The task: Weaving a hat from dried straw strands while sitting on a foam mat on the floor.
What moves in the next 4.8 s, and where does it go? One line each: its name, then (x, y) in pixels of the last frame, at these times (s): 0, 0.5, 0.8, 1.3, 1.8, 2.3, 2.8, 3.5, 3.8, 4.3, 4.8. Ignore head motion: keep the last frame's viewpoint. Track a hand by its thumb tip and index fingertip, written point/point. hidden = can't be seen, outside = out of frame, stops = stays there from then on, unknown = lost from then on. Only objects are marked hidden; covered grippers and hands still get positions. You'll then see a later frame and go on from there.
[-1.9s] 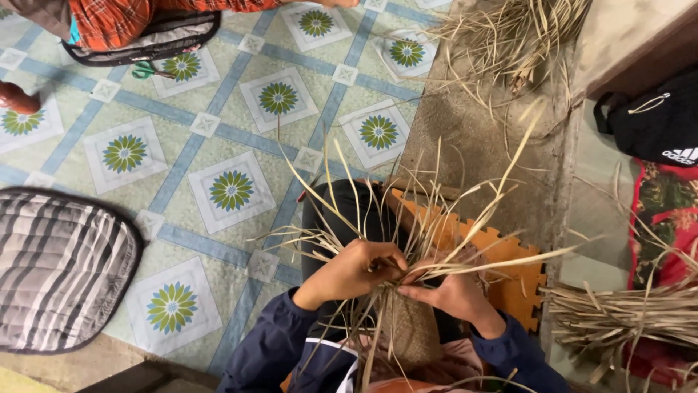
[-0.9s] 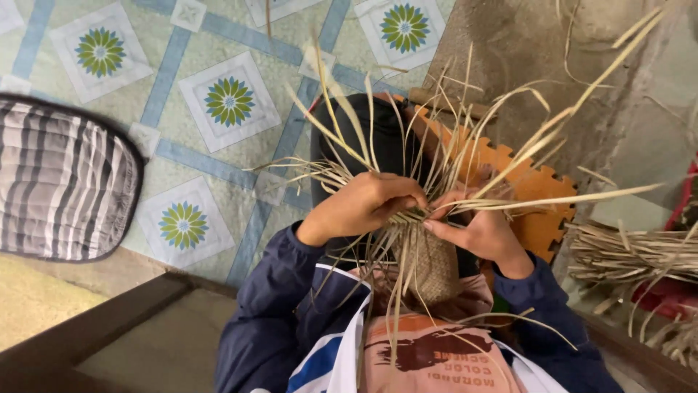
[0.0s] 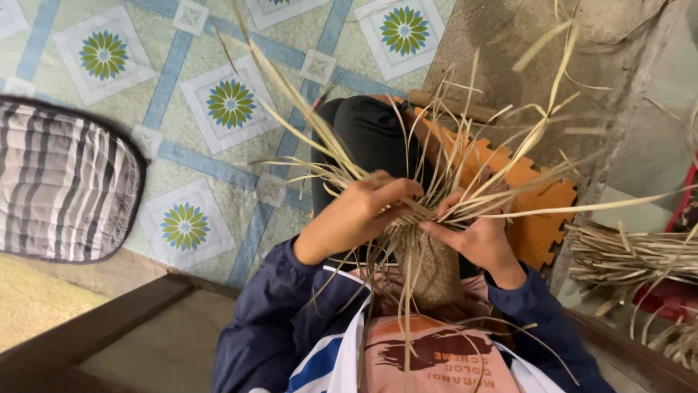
partly woven straw hat with loose strands: (425, 249) (427, 246) (433, 242) (438, 237) (439, 239) (439, 238) (434, 243) (437, 235) (436, 246) (438, 252) (437, 254)
left hand: (409, 210)/(422, 192) (426, 220)/(416, 212) (426, 216)/(421, 213) (428, 214)/(425, 213) (432, 210)/(427, 219) (428, 211)/(424, 218) (430, 213)/(437, 210) (431, 215)/(434, 203) (436, 224)/(438, 210) (432, 223)/(437, 221) (434, 227)/(446, 214)
right hand: (423, 224)/(437, 214) (428, 220)/(430, 192) (436, 212)/(479, 186) (503, 201)/(533, 199) (443, 217)/(441, 205) (441, 216)/(445, 195) (431, 232)/(432, 226) (432, 309)/(402, 320) (450, 223)/(443, 213) (441, 225)/(440, 219) (442, 233)/(460, 220)

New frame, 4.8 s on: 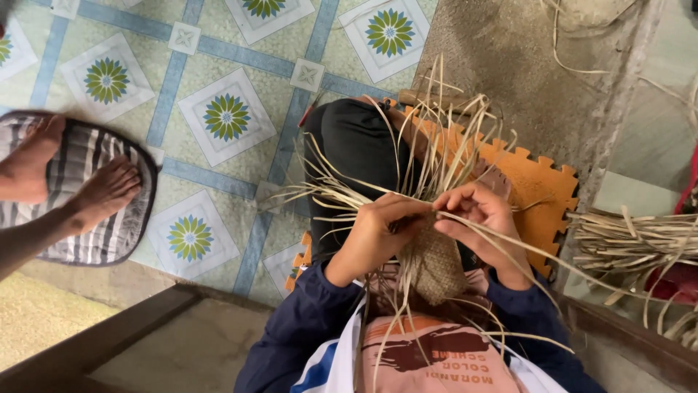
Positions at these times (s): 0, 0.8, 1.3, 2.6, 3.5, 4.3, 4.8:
left hand: (423, 220)/(433, 206) (419, 214)/(429, 199) (412, 212)/(414, 206) (428, 214)/(434, 184) (414, 211)/(420, 209) (424, 213)/(425, 209) (421, 213)/(419, 211)
right hand: (433, 225)/(451, 212) (434, 219)/(456, 187) (430, 231)/(430, 219) (438, 213)/(437, 207) (425, 221)/(432, 213) stops

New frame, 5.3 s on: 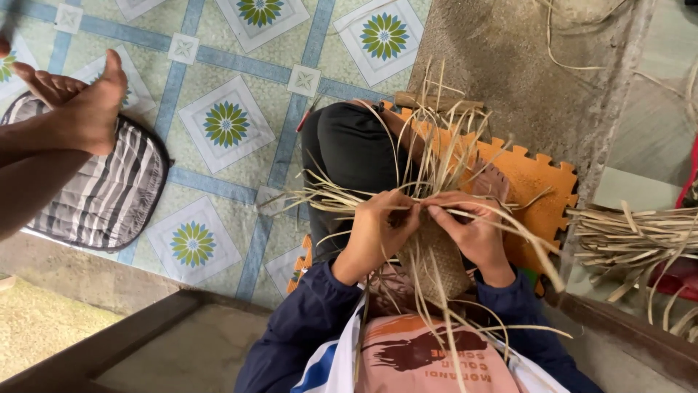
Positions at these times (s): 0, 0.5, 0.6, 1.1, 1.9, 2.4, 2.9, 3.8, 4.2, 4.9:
left hand: (418, 212)/(415, 213) (417, 211)/(422, 203) (416, 210)/(420, 202) (419, 213)/(421, 200) (417, 215)/(428, 205) (423, 212)/(425, 204) (414, 206)/(409, 208) (419, 216)/(415, 210) (419, 217)/(417, 212) (418, 214)/(405, 210)
right hand: (423, 210)/(426, 206) (426, 201)/(432, 195) (419, 213)/(424, 213) (418, 231)/(414, 229) (429, 211)/(437, 204) (420, 218)/(424, 205) (428, 315)/(423, 311) (425, 219)/(427, 218) (420, 229)/(420, 231) (428, 206)/(426, 208)

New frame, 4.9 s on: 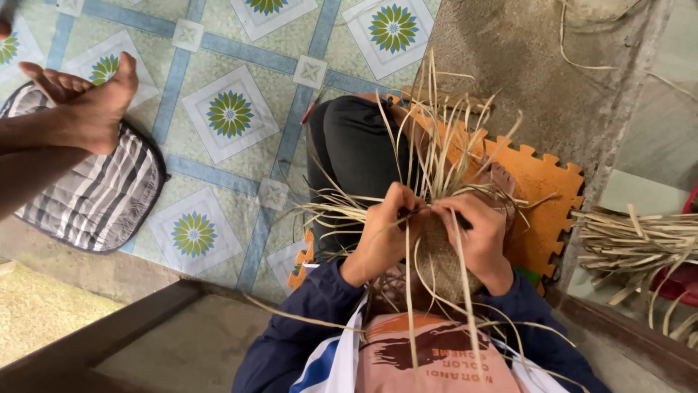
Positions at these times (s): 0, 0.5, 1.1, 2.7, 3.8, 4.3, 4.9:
partly woven straw hat with loose strands: (436, 242) (445, 216) (420, 239) (429, 230) (423, 240) (427, 234) (424, 239)
left hand: (424, 213)/(410, 209) (431, 182)/(426, 175) (417, 211)/(409, 209) (421, 212)/(405, 208) (425, 215)/(424, 207) (421, 209)/(418, 208) (421, 209)/(416, 208)
right hand: (435, 206)/(432, 208) (461, 188)/(453, 190) (433, 214)/(433, 194) (484, 318)/(471, 331) (432, 208)/(416, 201) (425, 200)/(462, 163) (417, 226)/(424, 213)

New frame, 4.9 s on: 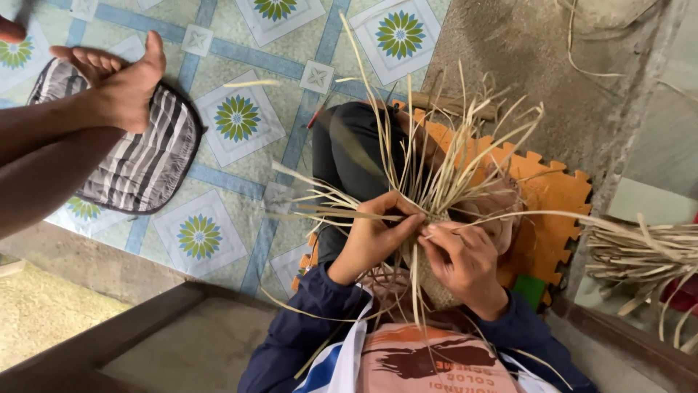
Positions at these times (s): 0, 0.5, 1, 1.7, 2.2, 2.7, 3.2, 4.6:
partly woven straw hat with loose strands: (428, 247) (429, 249) (443, 243) (443, 241) (438, 237) (439, 239) (440, 245) (444, 244)
left hand: (425, 217)/(420, 216) (422, 213)/(404, 202) (428, 222)/(406, 212) (427, 223)/(414, 224) (428, 218)/(424, 218) (435, 220)/(428, 225) (434, 219)/(427, 213) (429, 211)/(422, 215)
right hand: (421, 233)/(428, 221) (421, 235)/(448, 218) (444, 205)/(482, 189) (432, 205)/(437, 206) (443, 195)/(435, 181) (446, 194)/(434, 188) (448, 219)/(449, 210) (439, 207)/(447, 204)

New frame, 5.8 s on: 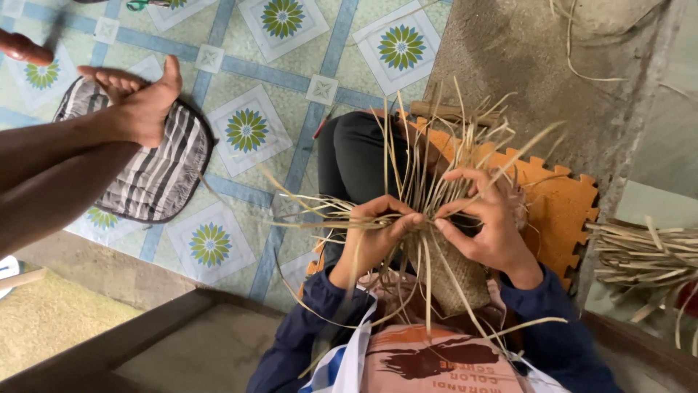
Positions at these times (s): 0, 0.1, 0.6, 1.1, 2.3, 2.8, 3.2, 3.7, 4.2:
partly woven straw hat with loose strands: (445, 253) (445, 257) (449, 254) (446, 256) (437, 256) (435, 257) (432, 260) (442, 255) (440, 255)
left hand: (428, 217)/(418, 218) (431, 220)/(422, 219) (365, 183)/(354, 186) (439, 224)/(431, 213) (425, 220)/(427, 234) (421, 228)/(429, 234) (426, 229)/(430, 237) (430, 234)/(431, 237) (430, 225)/(434, 227)
right hand: (433, 223)/(435, 221) (426, 229)/(428, 224) (436, 227)/(438, 229) (423, 233)/(435, 186) (430, 232)/(441, 229) (435, 226)/(449, 227) (433, 241)/(432, 253) (439, 205)/(440, 205) (437, 232)/(443, 219)

